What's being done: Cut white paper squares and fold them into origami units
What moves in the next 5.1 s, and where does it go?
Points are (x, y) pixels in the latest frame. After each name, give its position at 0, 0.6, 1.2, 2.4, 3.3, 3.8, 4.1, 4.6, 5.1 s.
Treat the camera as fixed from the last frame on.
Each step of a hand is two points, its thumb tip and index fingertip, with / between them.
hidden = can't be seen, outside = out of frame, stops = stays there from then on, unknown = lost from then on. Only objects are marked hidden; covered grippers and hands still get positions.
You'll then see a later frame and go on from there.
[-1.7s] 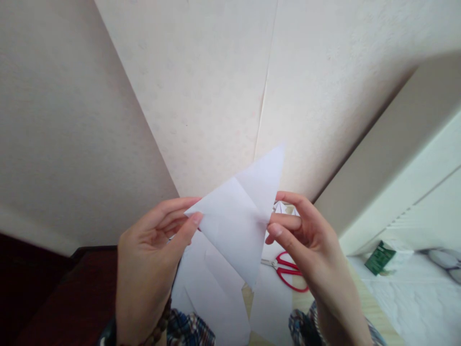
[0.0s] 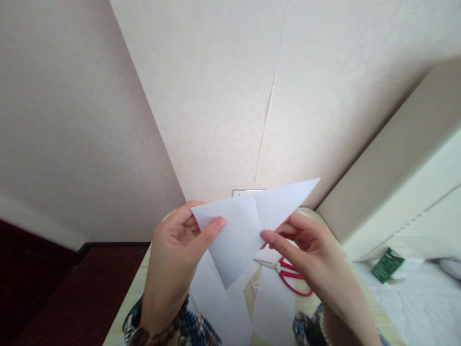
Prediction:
white paper sheet: (245, 227) (255, 229) (253, 232) (247, 253) (254, 263) (256, 258) (257, 252) (256, 243) (266, 235)
right hand: (258, 231)/(269, 245) (274, 219)/(274, 225) (264, 226)/(262, 226) (274, 225)/(262, 229) (272, 235)/(260, 239) (270, 227)/(274, 245) (269, 224)/(271, 243) (267, 222)/(271, 239) (281, 213)/(288, 236)

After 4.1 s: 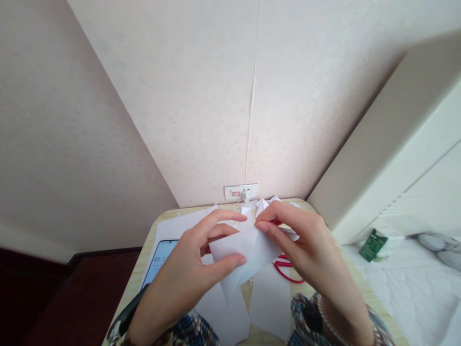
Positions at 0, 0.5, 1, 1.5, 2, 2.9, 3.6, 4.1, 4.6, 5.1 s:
white paper sheet: (246, 248) (245, 239) (254, 230) (258, 231) (237, 206) (244, 218) (253, 264) (254, 268) (237, 256) (237, 254)
left hand: (248, 252)/(247, 225) (242, 240)/(234, 202) (234, 239)/(227, 220) (231, 241)/(227, 241) (205, 216)/(197, 220) (235, 226)/(219, 210) (229, 222)/(229, 240) (228, 219)/(233, 230) (216, 218)/(226, 222) (214, 218)/(223, 214)
right hand: (257, 218)/(260, 237) (255, 217)/(260, 233) (268, 206)/(276, 229) (272, 206)/(280, 228) (301, 207)/(285, 194) (245, 224)/(246, 228) (267, 232)/(233, 237) (279, 230)/(242, 237) (244, 234)/(240, 207) (245, 237)/(238, 212)

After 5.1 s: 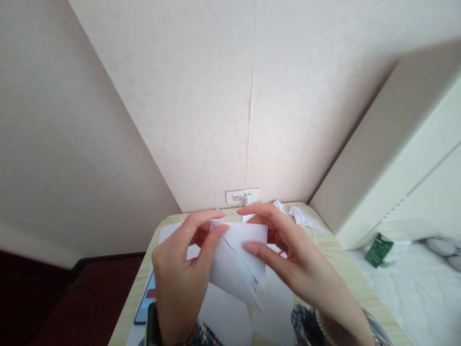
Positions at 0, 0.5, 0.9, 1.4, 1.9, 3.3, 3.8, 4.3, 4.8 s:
white paper sheet: (238, 259) (233, 262) (229, 244) (232, 242) (235, 245) (229, 239) (227, 248) (235, 254) (240, 261)
left hand: (215, 223)/(224, 219) (220, 226)/(222, 222) (213, 224)/(209, 215) (223, 226)/(226, 223) (223, 231)/(225, 234) (216, 227)/(219, 231) (219, 228)/(222, 233) (229, 237)/(236, 248) (236, 238)/(245, 253)
right hand: (245, 242)/(238, 218) (238, 245)/(235, 216) (224, 254)/(225, 242) (229, 242)/(236, 257) (243, 234)/(262, 263) (237, 239)/(246, 249) (238, 246)/(256, 265) (243, 238)/(243, 241) (246, 239)/(251, 258)

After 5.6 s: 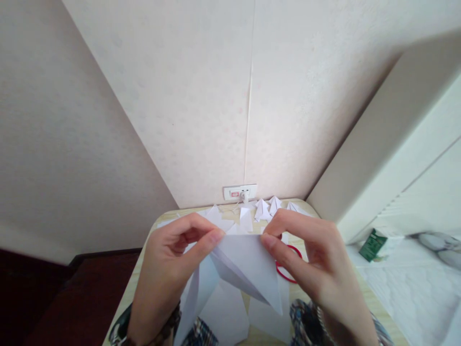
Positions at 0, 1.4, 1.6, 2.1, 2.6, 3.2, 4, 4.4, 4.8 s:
white paper sheet: (238, 264) (235, 258) (230, 261) (232, 253) (232, 243) (237, 249) (243, 243) (221, 254) (211, 230)
left hand: (222, 230)/(225, 245) (234, 233)/(242, 228) (237, 235)/(234, 211) (248, 241)/(243, 207) (227, 232)/(228, 229) (227, 234)/(235, 244) (212, 235)/(221, 227) (208, 230)/(217, 239) (206, 222)/(207, 225)
right hand: (260, 231)/(271, 260) (235, 235)/(244, 257) (234, 232)/(243, 253) (239, 229)/(245, 245) (248, 220)/(254, 233) (250, 224)/(254, 238) (272, 211)/(276, 219) (249, 225)/(243, 223) (236, 242)/(229, 240)

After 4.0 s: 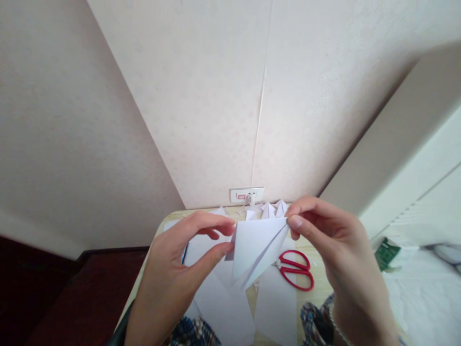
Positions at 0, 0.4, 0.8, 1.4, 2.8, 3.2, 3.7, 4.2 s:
white paper sheet: (256, 245) (234, 256) (223, 231) (238, 247) (246, 238) (248, 230) (247, 232) (243, 239)
left hand: (224, 236)/(234, 229) (221, 231)/(230, 240) (219, 223)/(220, 226) (225, 216)/(207, 188) (232, 230)/(219, 200) (229, 230)/(220, 201) (220, 228)/(222, 196) (213, 209)/(226, 219)
right hand: (285, 215)/(290, 223) (261, 227)/(255, 225) (247, 244)/(241, 242) (255, 239)/(258, 252) (260, 229)/(262, 228) (265, 216)/(274, 240) (263, 215)/(276, 240) (267, 219)/(281, 237)

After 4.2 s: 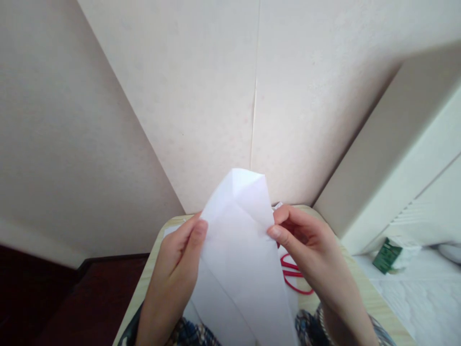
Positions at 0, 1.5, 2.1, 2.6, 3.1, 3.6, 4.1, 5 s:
white paper sheet: (238, 245) (239, 228) (242, 211) (240, 235) (237, 228) (236, 260) (254, 272) (244, 252)
left hand: (209, 217)/(222, 226) (208, 221)/(195, 222) (222, 231)/(222, 218) (220, 231)/(220, 211) (217, 231)/(219, 211) (218, 225)/(218, 233) (231, 232)/(224, 221) (230, 232)/(217, 203)
right hand: (260, 225)/(274, 242) (266, 222)/(272, 235) (271, 219)/(274, 232) (274, 218)/(268, 207) (262, 228)/(254, 216) (265, 222)/(266, 238) (272, 214)/(270, 208) (265, 230)/(256, 223)

